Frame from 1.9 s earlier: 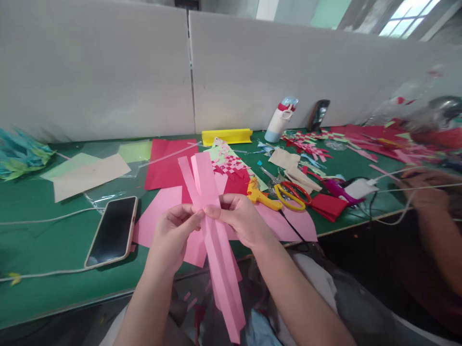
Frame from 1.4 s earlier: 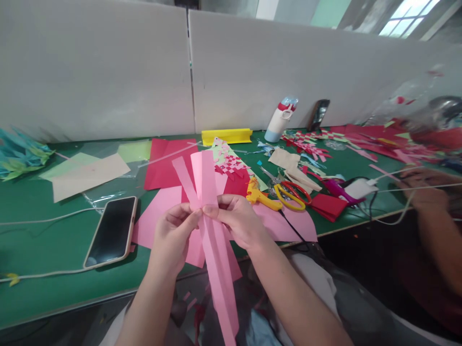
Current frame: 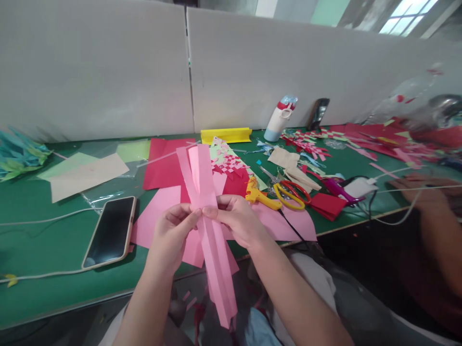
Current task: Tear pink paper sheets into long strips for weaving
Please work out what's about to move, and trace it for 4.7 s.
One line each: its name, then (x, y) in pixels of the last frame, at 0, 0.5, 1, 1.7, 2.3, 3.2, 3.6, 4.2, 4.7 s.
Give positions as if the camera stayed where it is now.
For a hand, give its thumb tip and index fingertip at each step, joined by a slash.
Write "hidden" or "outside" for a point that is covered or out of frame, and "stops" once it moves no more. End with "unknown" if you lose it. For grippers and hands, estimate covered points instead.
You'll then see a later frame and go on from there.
creased pink paper sheet: (212, 229) (212, 230) (208, 230) (213, 223) (218, 220) (219, 220) (218, 217) (216, 215) (220, 220)
long pink paper strip: (189, 183) (189, 181) (184, 180) (189, 184) (192, 183) (192, 180) (187, 178) (190, 178) (204, 201)
right hand: (205, 211)/(200, 204) (205, 207)/(204, 207) (197, 207)/(196, 205) (203, 204)/(202, 203) (208, 205)/(205, 200) stops

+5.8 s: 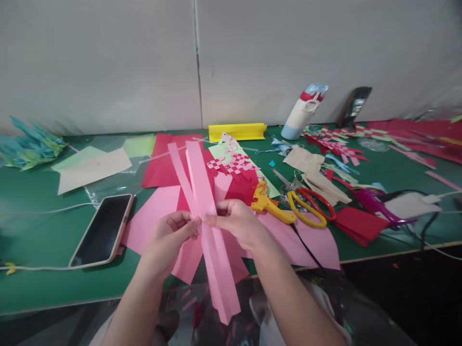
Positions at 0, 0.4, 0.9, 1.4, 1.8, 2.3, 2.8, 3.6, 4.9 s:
creased pink paper sheet: (209, 226) (209, 223) (209, 222) (209, 221) (210, 219) (208, 218) (207, 210) (208, 208) (208, 203)
long pink paper strip: (184, 183) (183, 180) (206, 186) (195, 181) (210, 208) (186, 176) (190, 174) (195, 182) (187, 247)

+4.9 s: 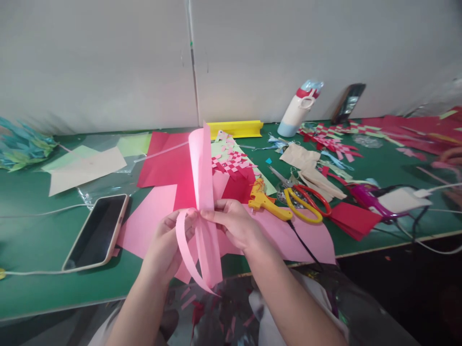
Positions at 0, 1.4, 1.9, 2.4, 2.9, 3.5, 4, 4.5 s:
creased pink paper sheet: (205, 202) (205, 193) (203, 188) (200, 185) (203, 181) (205, 174) (203, 173) (203, 169)
long pink paper strip: (183, 247) (184, 245) (169, 242) (194, 240) (197, 238) (176, 242) (174, 246) (195, 241)

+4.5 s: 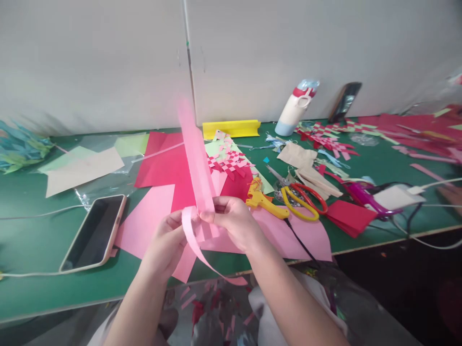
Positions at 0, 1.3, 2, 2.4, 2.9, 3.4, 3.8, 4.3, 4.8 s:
creased pink paper sheet: (199, 169) (204, 166) (202, 161) (203, 160) (206, 160) (209, 159) (205, 156) (212, 161) (211, 162)
long pink paper strip: (191, 240) (163, 240) (196, 243) (199, 244) (192, 245) (197, 245) (201, 245) (181, 245) (184, 246)
left hand: (201, 217)/(200, 219) (195, 210)/(192, 212) (198, 214)/(197, 215) (202, 215)/(199, 215) (200, 215)/(199, 216) (201, 217)/(197, 217) (201, 217)/(200, 216) (198, 214)/(196, 213) (200, 215)/(199, 218)

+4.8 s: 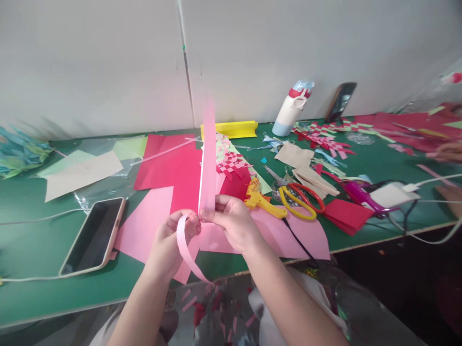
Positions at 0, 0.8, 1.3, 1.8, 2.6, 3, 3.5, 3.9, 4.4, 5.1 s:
creased pink paper sheet: (209, 163) (205, 171) (202, 176) (243, 181) stops
long pink paper strip: (183, 247) (172, 248) (165, 259) (209, 202) (223, 197) (218, 194) (209, 195) (203, 193) (196, 188) (226, 186)
left hand: (198, 216)/(197, 219) (174, 213)/(175, 209) (170, 225)/(170, 219) (176, 225)/(174, 232) (168, 217)/(165, 226) (156, 218)/(157, 221) (191, 218)/(194, 226) (202, 218)/(203, 218) (197, 218)/(195, 214) (200, 224)/(199, 225)
right hand: (200, 212)/(203, 206) (201, 204)/(200, 211) (170, 232)/(144, 222) (205, 200)/(203, 201) (284, 172)/(278, 175) (281, 171)/(280, 178) (226, 197)/(218, 194) (212, 213)/(201, 200) (206, 216)/(192, 202) (206, 205)/(207, 216)

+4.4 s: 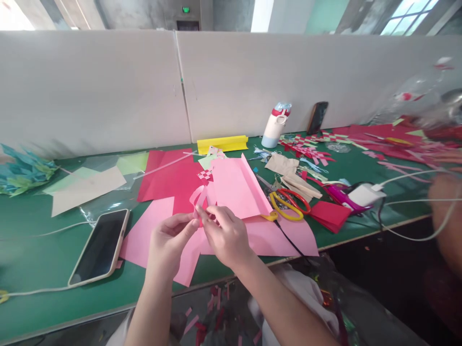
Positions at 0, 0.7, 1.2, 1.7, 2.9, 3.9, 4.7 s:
long pink paper strip: (197, 195) (222, 192) (222, 194) (221, 195) (207, 215) (196, 211) (210, 207)
left hand: (199, 220)/(197, 217) (201, 225)/(200, 227) (201, 224)/(199, 225) (202, 225)/(199, 224) (197, 222)/(203, 242) (154, 212)/(155, 210) (164, 219)/(163, 211)
right hand: (206, 218)/(194, 207) (206, 208)/(207, 219) (207, 204)/(214, 218) (206, 205)/(216, 217) (217, 202)/(218, 202) (231, 208)/(227, 190) (255, 200)/(253, 185)

